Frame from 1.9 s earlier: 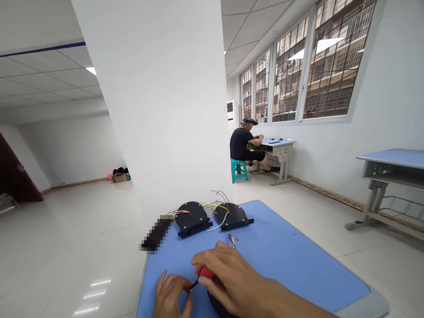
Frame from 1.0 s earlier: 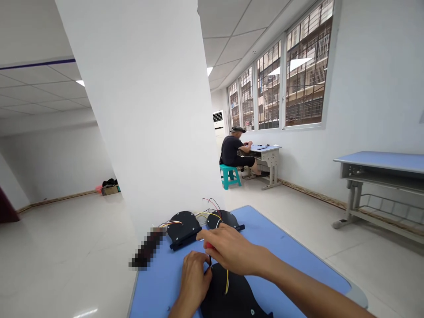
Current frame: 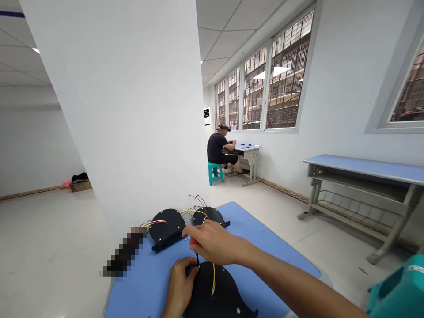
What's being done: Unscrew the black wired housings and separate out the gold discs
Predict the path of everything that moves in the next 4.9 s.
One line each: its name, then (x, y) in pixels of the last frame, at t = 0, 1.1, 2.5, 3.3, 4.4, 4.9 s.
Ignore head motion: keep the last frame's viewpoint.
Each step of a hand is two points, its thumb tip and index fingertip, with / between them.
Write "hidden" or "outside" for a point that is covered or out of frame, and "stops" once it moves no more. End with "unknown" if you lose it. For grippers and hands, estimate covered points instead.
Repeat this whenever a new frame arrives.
red-handled screwdriver: (194, 243) (194, 244) (194, 244) (195, 245) (212, 241) (208, 261)
black wired housing: (216, 292) (211, 294) (210, 298) (213, 307) outside outside
left hand: (195, 267)/(201, 265) (201, 279)/(196, 258) (202, 280)/(196, 258) (199, 282)/(195, 262) (144, 314)/(150, 303) outside
right hand: (193, 243)/(184, 238) (189, 247)/(186, 238) (191, 245)/(185, 238) (192, 242)/(191, 241) (206, 235)/(205, 233) (202, 260)/(197, 255)

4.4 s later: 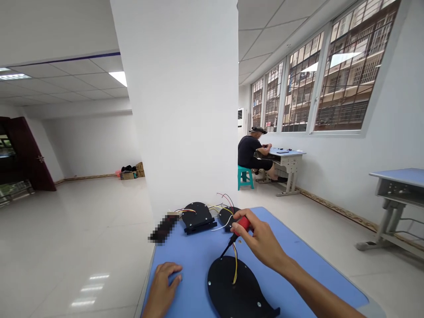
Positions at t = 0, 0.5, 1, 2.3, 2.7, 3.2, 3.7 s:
red-handled screwdriver: (239, 229) (235, 241) (234, 249) (264, 246) (267, 253) (264, 264) (260, 267)
small silver screw: hidden hidden (205, 276) (229, 283) (231, 279) (233, 275) hidden
left hand: (179, 273)/(182, 268) (180, 276)/(184, 279) (206, 275)/(207, 276) (225, 287)/(232, 280) (223, 275)/(228, 279) (231, 277)/(234, 273) (232, 273)/(242, 279)
right hand: (234, 222)/(233, 221) (230, 240)/(226, 236) (230, 249)/(226, 247) (262, 246)/(257, 245) (266, 254)/(259, 254) (263, 265)/(255, 264) (259, 270)/(250, 268)

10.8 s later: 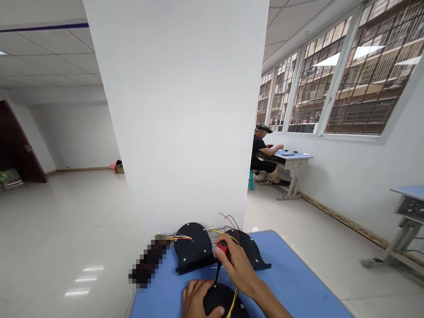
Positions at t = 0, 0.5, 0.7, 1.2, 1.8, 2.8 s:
red-handled screwdriver: (221, 252) (218, 258) (214, 261) (215, 262) (214, 261) (209, 267)
black wired housing: (225, 304) (224, 307) (224, 308) (222, 305) (222, 312) outside
left hand: (216, 312)/(217, 283) (215, 312)/(217, 285) (215, 313)/(216, 285) outside/(217, 285) (220, 316)/(217, 284) outside/(216, 293)
right hand: (217, 247)/(215, 247) (214, 255)/(211, 254) (209, 259)/(207, 255) (221, 262)/(210, 264) (210, 255)/(209, 253) (206, 266)/(196, 264)

